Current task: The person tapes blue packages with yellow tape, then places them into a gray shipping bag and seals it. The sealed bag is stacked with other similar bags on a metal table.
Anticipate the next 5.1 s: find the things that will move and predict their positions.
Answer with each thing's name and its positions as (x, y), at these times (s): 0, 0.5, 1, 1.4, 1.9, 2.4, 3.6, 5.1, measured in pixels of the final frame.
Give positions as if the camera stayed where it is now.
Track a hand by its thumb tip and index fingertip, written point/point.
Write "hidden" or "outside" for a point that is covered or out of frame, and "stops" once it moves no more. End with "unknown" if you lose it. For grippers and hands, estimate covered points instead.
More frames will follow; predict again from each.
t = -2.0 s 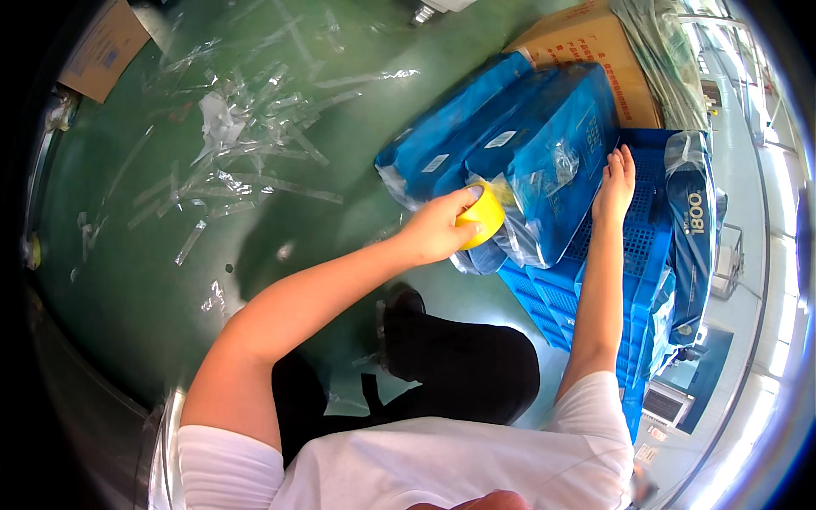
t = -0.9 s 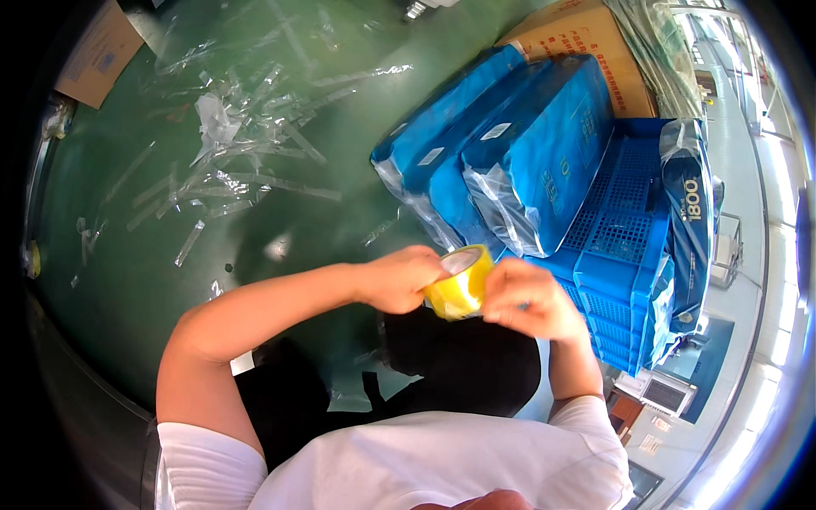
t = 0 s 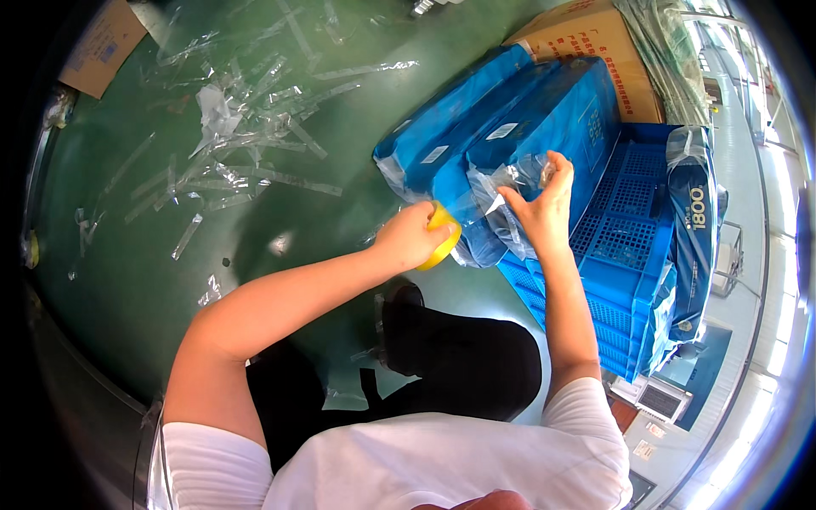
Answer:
yellow tape roll: (439, 236) (449, 234) (458, 231) (457, 229) (438, 255) (444, 246) (420, 264) (379, 215)
left hand: (450, 229)/(433, 223) (462, 222)/(450, 217) (470, 224)/(456, 217) (470, 216)/(458, 210) (452, 252)/(449, 243) (457, 234)/(451, 228) (436, 255)/(433, 242) (336, 207)/(369, 203)
right hand: (505, 188)/(549, 152) (500, 182)/(530, 149) (502, 184)/(527, 141) (498, 180)/(525, 147) (518, 228)/(532, 198) (498, 182)/(510, 159) (486, 228)/(490, 224) (453, 256)/(455, 240)

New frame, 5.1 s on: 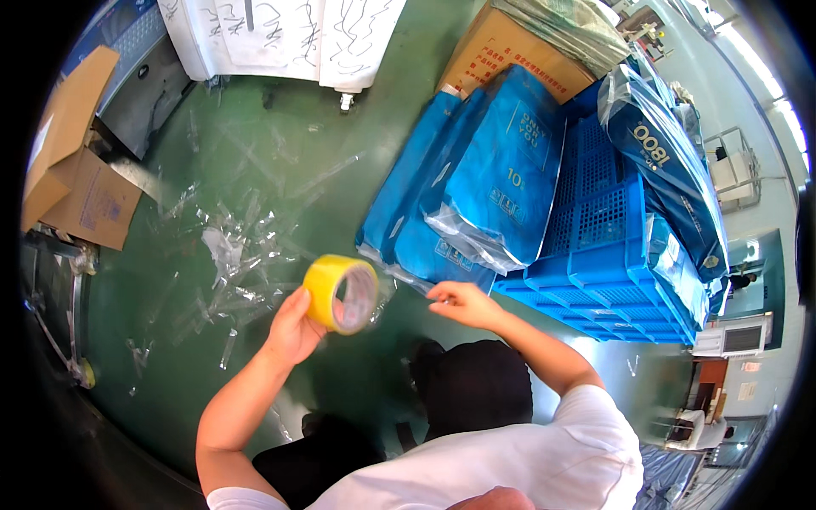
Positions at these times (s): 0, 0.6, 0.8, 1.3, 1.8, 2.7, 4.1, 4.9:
yellow tape roll: (342, 293) (374, 156) (411, 147) (389, 165) (178, 187) hidden hidden hidden
blue tissue package: (500, 172) (501, 166) (507, 163) (470, 232) (348, 330) hidden hidden hidden
left hand: (307, 297)/(333, 287) (398, 166)/(395, 152) (431, 154)/(430, 144) (402, 170)/(402, 166) (190, 212)/(202, 205) unknown
right hand: (438, 304)/(437, 290) (537, 200)/(525, 198) (528, 206)/(527, 199) (532, 245)/(499, 238) (430, 272)/(399, 268) unknown

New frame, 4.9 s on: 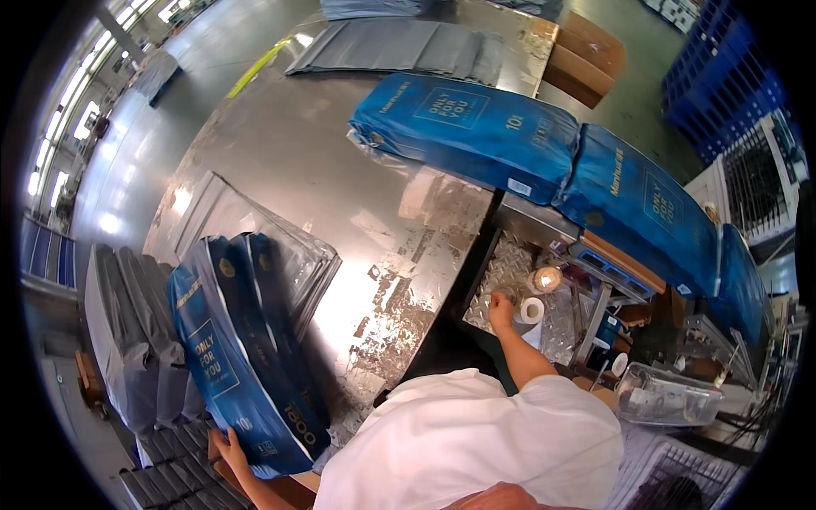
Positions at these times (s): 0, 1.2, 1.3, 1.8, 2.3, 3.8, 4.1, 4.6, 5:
blue tissue package: (227, 363) (263, 342) (277, 323) (316, 173) (265, 137) (261, 130) stops
blue tissue package: (281, 351) hidden hidden (261, 196) (313, 183) (271, 179) stops
blue tissue package: (465, 131) (465, 131) (465, 131) (465, 131) (465, 131) (397, 126) (374, 160) (404, 207) (427, 221)
left hand: (225, 425)/(214, 423) (244, 392)/(272, 370) (252, 380)/(282, 355) (308, 237)/(319, 233) (244, 172)/(260, 171) (311, 128)/(347, 112) (290, 163)/(326, 137) (322, 211)/(357, 215) (353, 234)/(375, 239)
right hand: (491, 302)/(494, 293) (316, 319)/(305, 339) (329, 293)/(314, 313) (346, 130)/(339, 155) (299, 109)/(299, 126) (456, 81)/(440, 35) (429, 133)/(424, 63) (460, 285)/(498, 216) (467, 336)/(463, 335)

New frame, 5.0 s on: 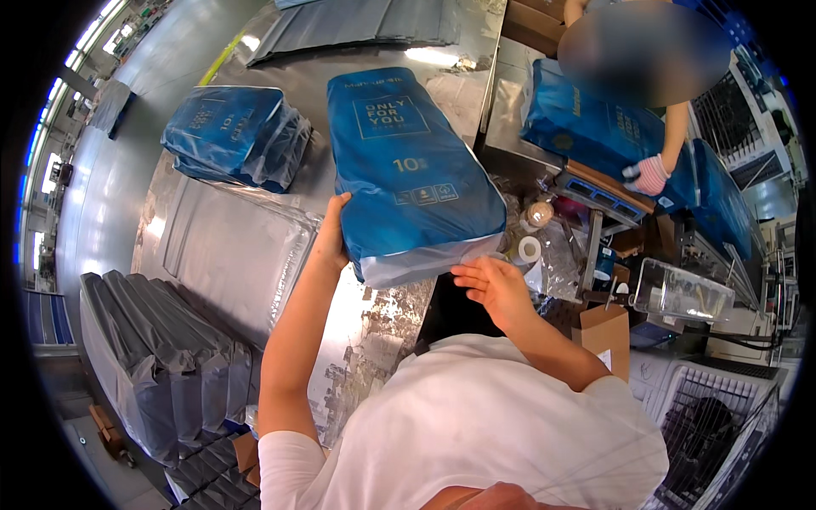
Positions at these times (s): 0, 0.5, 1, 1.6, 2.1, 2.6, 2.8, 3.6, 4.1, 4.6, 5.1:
blue tissue package: (411, 172) (407, 178) (411, 177) (409, 177) (407, 176) (402, 177) (403, 174) (218, 73) (201, 112) stops
blue tissue package: (723, 194) (723, 194) (723, 194) (723, 194) (723, 194) (723, 194) (723, 194) (723, 194) (723, 194) (616, 132) (496, 76)
left hand: (343, 192)/(365, 196) (342, 204)/(365, 207) (350, 204)/(371, 208) (339, 204)/(363, 205) (339, 204)/(362, 206) (335, 207)/(357, 208) (342, 208)/(360, 210) (194, 149)/(177, 130) (216, 210)/(221, 212) (355, 252)/(359, 247) (338, 253)/(342, 248)
right hand: (477, 268)/(472, 268) (469, 270)/(468, 271) (456, 265)/(444, 270) (453, 274)/(439, 280) (462, 265)/(439, 275) (473, 268)/(456, 287) (508, 183)/(482, 187) (288, 41)/(271, 62) (334, 140)/(331, 140) (523, 116)/(521, 111) (394, 72)/(390, 71)

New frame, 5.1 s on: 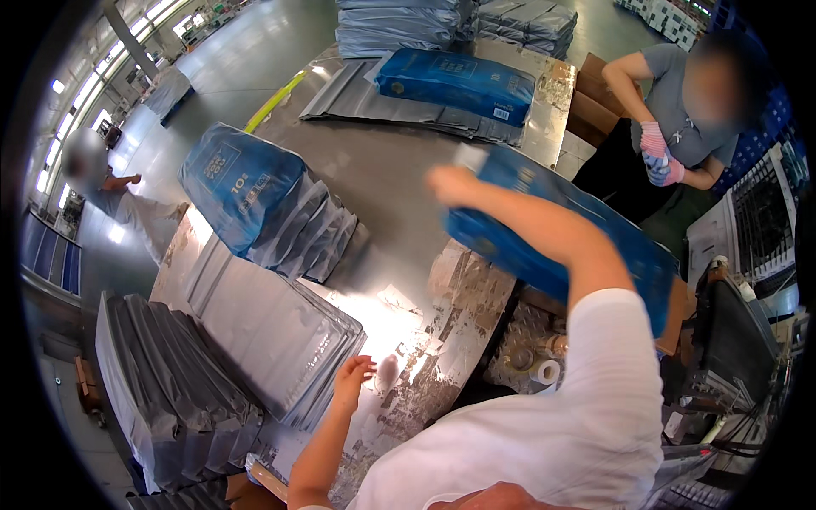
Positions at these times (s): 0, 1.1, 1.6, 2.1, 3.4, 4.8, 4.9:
blue tissue package: (561, 240) (394, 204) (422, 264) (425, 309) (433, 310) (352, 400) (364, 401)
left hand: (367, 363)/(372, 358) (386, 287)/(391, 287) (358, 341)/(367, 346) (357, 386)/(365, 394) (360, 334)/(369, 322) (293, 427)/(305, 410) (305, 432)/(319, 415)
right hand: (455, 189)/(451, 186) (465, 255)/(466, 259) (511, 314)/(507, 320) (517, 371)/(507, 381) (494, 302)/(482, 294) (342, 360)/(340, 350) (363, 362)/(359, 357)

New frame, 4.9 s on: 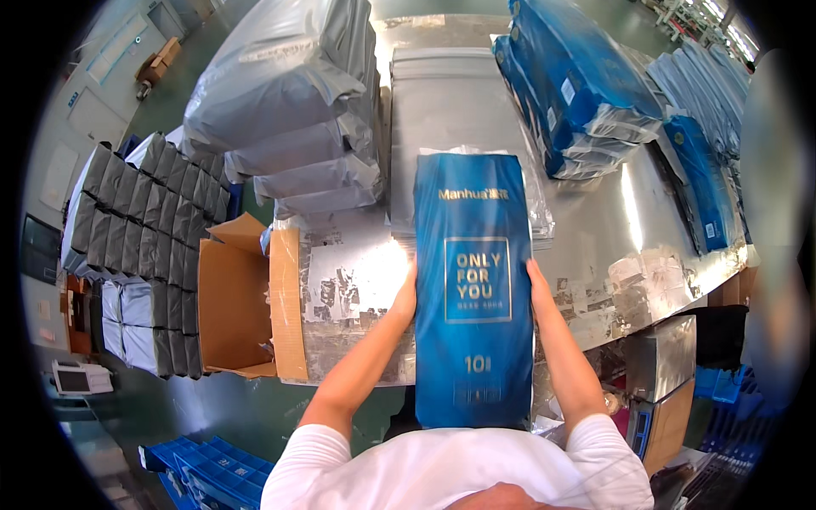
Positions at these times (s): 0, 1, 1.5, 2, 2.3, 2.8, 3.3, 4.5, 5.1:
gray shipping bag: (456, 121) (467, 126) (469, 130) (483, 235) (489, 180) (485, 199) (488, 210) (487, 189) (519, 187)
left hand: (413, 259)/(430, 258) (411, 176)/(413, 172) (406, 222)/(405, 220) (406, 368)/(405, 364) (412, 306)/(402, 312) (412, 321)/(410, 324) (408, 321)/(410, 327) (402, 281)/(397, 296) (447, 240)/(426, 201)
right hand: (530, 261)/(518, 253) (526, 172)/(527, 168) (525, 221)/(526, 219) (531, 358)/(533, 353) (546, 295)/(550, 301) (487, 332)/(486, 316) (485, 325)/(484, 326) (529, 281)/(532, 294) (542, 254)/(519, 252)

